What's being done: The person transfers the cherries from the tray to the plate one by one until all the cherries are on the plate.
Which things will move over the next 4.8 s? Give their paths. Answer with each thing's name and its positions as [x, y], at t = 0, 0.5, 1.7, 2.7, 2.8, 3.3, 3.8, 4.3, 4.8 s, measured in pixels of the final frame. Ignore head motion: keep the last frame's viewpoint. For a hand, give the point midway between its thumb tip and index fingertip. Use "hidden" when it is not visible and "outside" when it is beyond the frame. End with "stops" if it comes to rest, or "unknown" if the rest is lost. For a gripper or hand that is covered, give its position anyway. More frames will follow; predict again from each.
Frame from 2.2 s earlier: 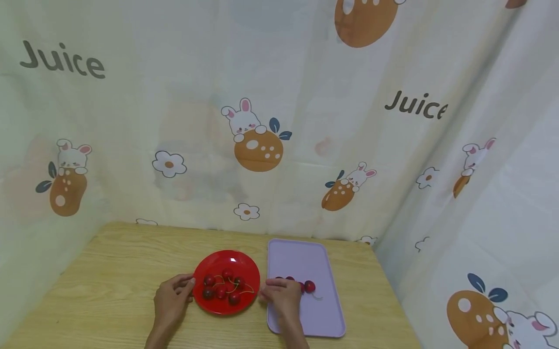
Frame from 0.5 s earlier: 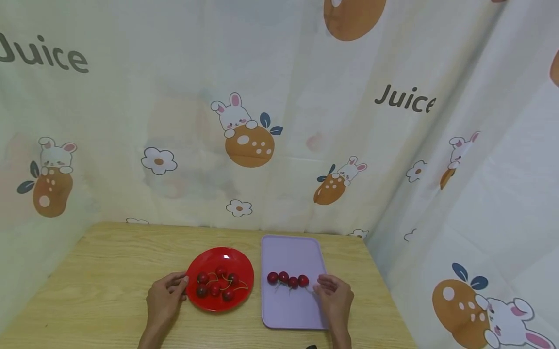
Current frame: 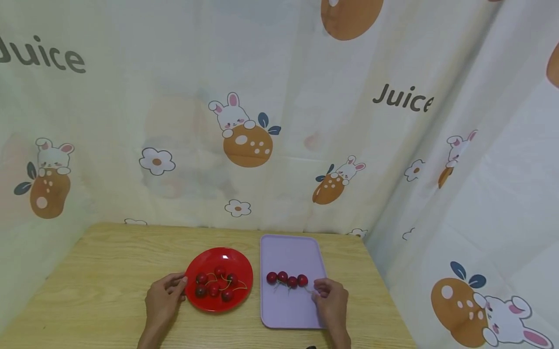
red cherry with stem: [302, 280] [303, 281] [304, 280] [303, 276] [302, 274] [296, 273] [287, 272] [279, 270] [268, 270]
right hand: [322, 285] [321, 285] [321, 276] [325, 272] [323, 271] [318, 270] [309, 270] [302, 268] [291, 268]

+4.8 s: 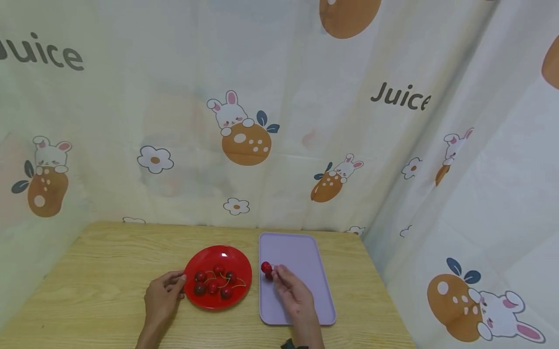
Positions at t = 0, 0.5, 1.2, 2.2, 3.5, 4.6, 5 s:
red cherry with stem: [266, 268] [259, 268] [253, 269] [245, 273] [240, 275] stops
right hand: [289, 266] [281, 266] [274, 266] [264, 265] [256, 274] [267, 270] [274, 270]

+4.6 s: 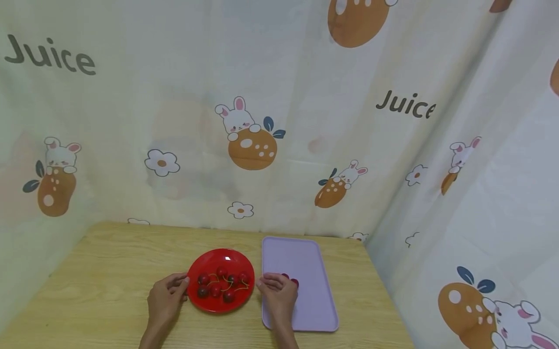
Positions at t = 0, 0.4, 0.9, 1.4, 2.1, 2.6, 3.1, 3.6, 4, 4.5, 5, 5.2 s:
right hand: [271, 274] [277, 274] [289, 274] [299, 276] [309, 278] [305, 283] [302, 285] [303, 285] [304, 285] [307, 285] stops

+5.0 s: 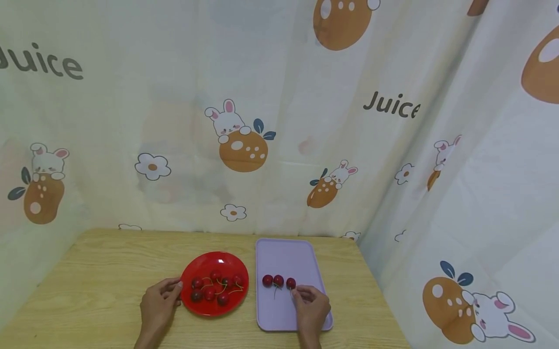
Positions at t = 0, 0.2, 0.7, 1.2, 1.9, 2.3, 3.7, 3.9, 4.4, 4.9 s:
dark red cherry with stem: [291, 283] [290, 284] [289, 285] [288, 286] [289, 289] [288, 288] [281, 284] [279, 283] [273, 285] [268, 280]
right hand: [304, 285] [304, 284] [304, 282] [306, 281] [308, 279] [308, 278] [303, 276] [300, 276] [297, 277] [290, 274]

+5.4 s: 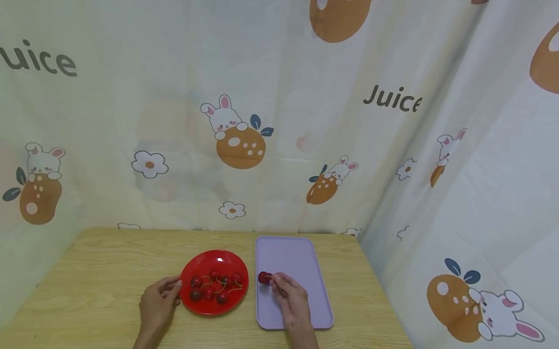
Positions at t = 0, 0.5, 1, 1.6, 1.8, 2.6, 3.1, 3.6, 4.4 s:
dark red cherry with stem: [263, 277] [256, 276] [255, 273] [249, 268] [246, 268] [242, 266] [235, 265] stops
right hand: [286, 271] [279, 269] [276, 266] [271, 262] [269, 263] [263, 261] [257, 259] [254, 258] [249, 258]

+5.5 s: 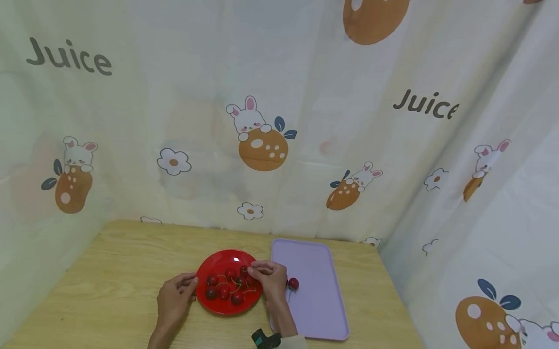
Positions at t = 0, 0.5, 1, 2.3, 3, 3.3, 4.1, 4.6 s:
right hand: [261, 263] [267, 262] [286, 261] [311, 276] [307, 288] [305, 288] [303, 285] [302, 284]

